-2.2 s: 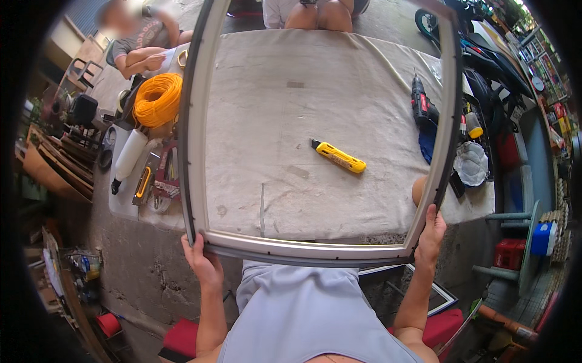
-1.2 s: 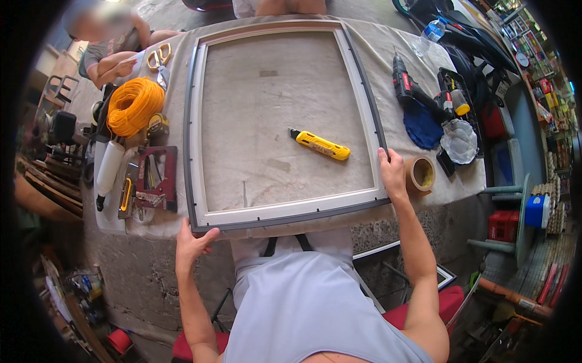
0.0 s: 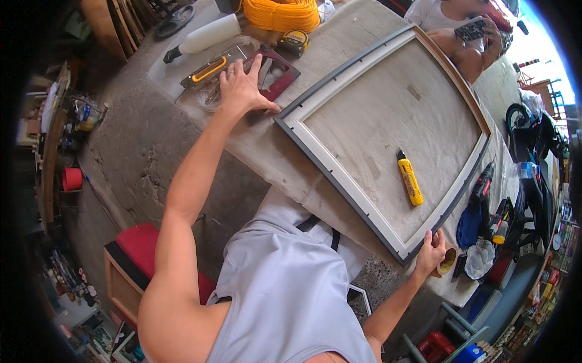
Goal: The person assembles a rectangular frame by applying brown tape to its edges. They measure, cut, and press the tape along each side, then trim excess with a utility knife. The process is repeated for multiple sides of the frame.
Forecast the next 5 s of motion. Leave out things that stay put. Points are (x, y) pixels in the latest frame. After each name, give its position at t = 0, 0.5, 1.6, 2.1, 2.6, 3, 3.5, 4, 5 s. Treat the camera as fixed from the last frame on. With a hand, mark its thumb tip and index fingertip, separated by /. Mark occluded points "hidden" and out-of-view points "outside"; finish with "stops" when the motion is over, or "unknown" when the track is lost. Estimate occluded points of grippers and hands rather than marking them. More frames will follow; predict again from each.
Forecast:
rectangular gray and white frame: (393, 136) (385, 134) (381, 130) (382, 132) (379, 129) (384, 129) (406, 133) (404, 136) (393, 130)
roll of brown tape: (445, 261) (445, 261) (445, 261) (445, 261) (445, 261) (445, 261) (445, 261) (445, 261) (435, 230)
dark red staple gun: (271, 77) (237, 54) (226, 64) (226, 54) (227, 54) (220, 62) stops
left hand: (272, 107)/(258, 55) (227, 77)/(225, 29) (237, 106)/(243, 105) (223, 88)/(219, 71) (250, 61)/(242, 32) (302, 43)/(303, 24) (341, 68)/(328, 49) (344, 68)/(332, 47) (408, 255)/(417, 207)
right hand: (430, 233)/(440, 230) (420, 232)/(431, 226) (412, 228)/(424, 228) (414, 228)/(425, 227) (412, 231)/(423, 229) (408, 228)/(421, 226) (415, 222)/(423, 220) (408, 226)/(417, 223) (433, 254)/(441, 229)

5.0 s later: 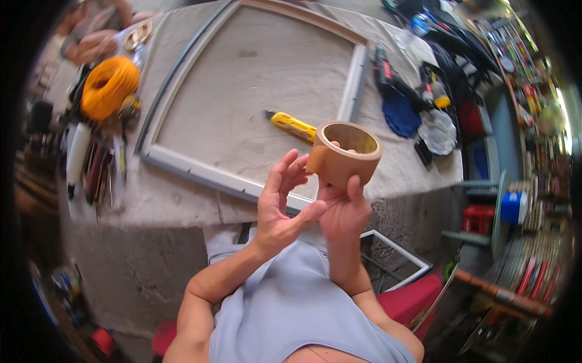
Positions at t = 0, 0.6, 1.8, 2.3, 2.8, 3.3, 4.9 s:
roll of brown tape: (346, 154) (230, 209) (164, 164) (167, 161) (166, 161) (165, 161) (355, 224)
left hand: (323, 203)/(300, 152) (206, 187)/(206, 190) (147, 145)/(145, 147) (150, 142)/(147, 144) (149, 144)/(146, 144) (146, 148)/(141, 151) unknown
right hand: (354, 180)/(350, 148) (253, 239)/(252, 216) (175, 175)/(184, 167) (178, 171)/(185, 163) (177, 172)/(184, 164) (176, 166)/(183, 160) (357, 231)/(351, 228)

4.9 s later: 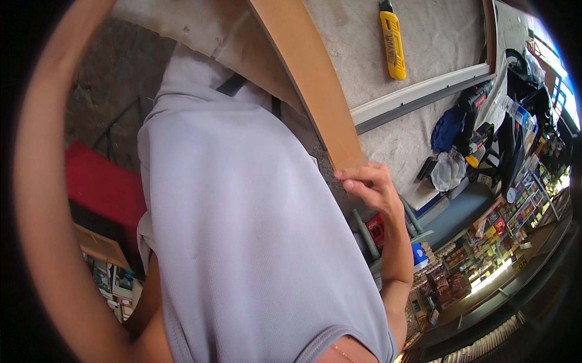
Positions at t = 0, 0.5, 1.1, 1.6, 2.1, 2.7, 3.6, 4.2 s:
roll of brown tape: (353, 177) (336, 170) (333, 167) (331, 166) (338, 163) stops
right hand: (346, 182)/(342, 173) (332, 165)/(328, 164) (323, 145)/(319, 152) (321, 147)/(321, 159) (322, 159)/(324, 167) (333, 162)/(342, 159) (332, 161)/(345, 157) (337, 157)/(346, 156)

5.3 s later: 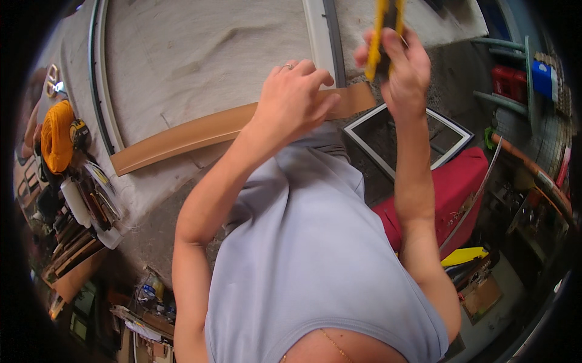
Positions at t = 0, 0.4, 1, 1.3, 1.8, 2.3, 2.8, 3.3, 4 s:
roll of brown tape: (360, 97) (360, 97) (360, 97) (360, 97) (360, 97) (360, 97) (360, 97) (360, 97) (438, 67)
yellow utility knife: (386, 36) (372, 123) (348, 131) (347, 130) (348, 131) (349, 141) (348, 151) (349, 161) (447, 90)
left hand: (334, 97)/(325, 84) (333, 92)/(324, 86) (332, 92)/(323, 87) (332, 91)/(323, 86) (332, 92)/(323, 86) (331, 90)/(319, 85) (330, 89)/(317, 85) (329, 90)/(317, 83) (336, 104)/(332, 94)
right hand: (386, 33)/(375, 28) (364, 121)/(376, 98) (342, 140)/(351, 106) (342, 138)/(350, 102) (342, 139)/(349, 104) (344, 146)/(351, 111) (344, 157)/(349, 124) (344, 164)/(351, 135) (430, 61)/(454, 63)

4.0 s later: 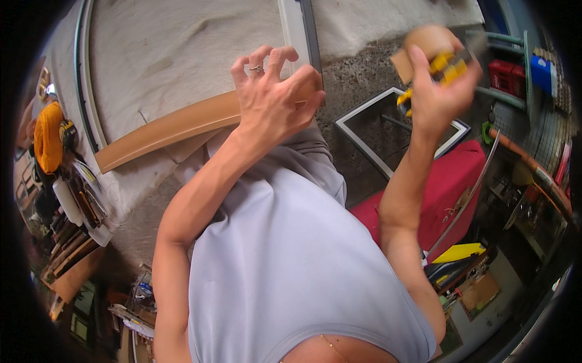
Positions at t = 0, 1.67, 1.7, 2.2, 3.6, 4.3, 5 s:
rectangular gray and white frame: (189, 50) (189, 50) (189, 50) (189, 50) (160, 55) (156, 10) (161, 15)
roll of brown tape: (427, 50) outside stops
yellow utility knife: (438, 75) (339, 133) (356, 155) (93, 158) (121, 207) (189, 75) (325, 24)
left hand: (316, 92)/(311, 81) (301, 65)/(293, 52) (298, 57)/(290, 39) (43, 241)/(33, 218) (108, 149)/(109, 142) (112, 133)/(102, 117) (93, 84)/(93, 93)
right hand: (419, 44)/(446, 46) (333, 121)/(337, 102) (347, 121)/(344, 99) (65, 137)/(69, 126) (104, 184)/(119, 182) (182, 101)/(168, 54) (315, 31)/(323, 23)

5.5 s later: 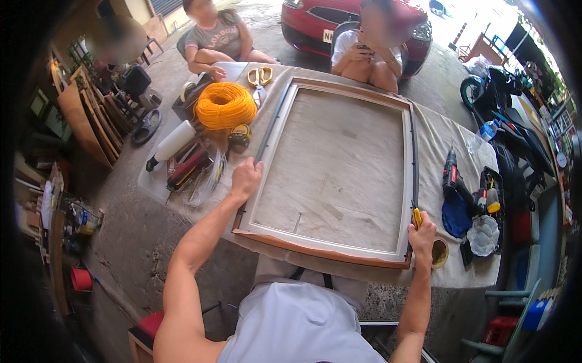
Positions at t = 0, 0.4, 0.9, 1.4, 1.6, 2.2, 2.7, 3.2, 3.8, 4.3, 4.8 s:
rectangular gray and white frame: (332, 168) (331, 204) stops
yellow utility knife: (417, 219) (387, 196) (370, 207) stops
left hand: (262, 162)/(253, 165) (315, 230)/(311, 206) (313, 247)/(319, 244) (313, 249)/(316, 246) (309, 256)/(314, 250) (328, 261)/(334, 251) (338, 260)/(344, 251) (346, 259)/(350, 253) (362, 263)/(366, 255) (365, 264)/(370, 256) (377, 266)/(381, 258)
right hand: (412, 225)/(417, 220) (387, 207)/(386, 193) (347, 248)/(347, 236) (330, 258)/(332, 252) (330, 261)/(331, 253) (347, 265)/(349, 252) (361, 263)/(362, 252) (371, 265)/(374, 254) (384, 268)/(387, 256) (386, 269)/(389, 259) (395, 271)/(397, 261)

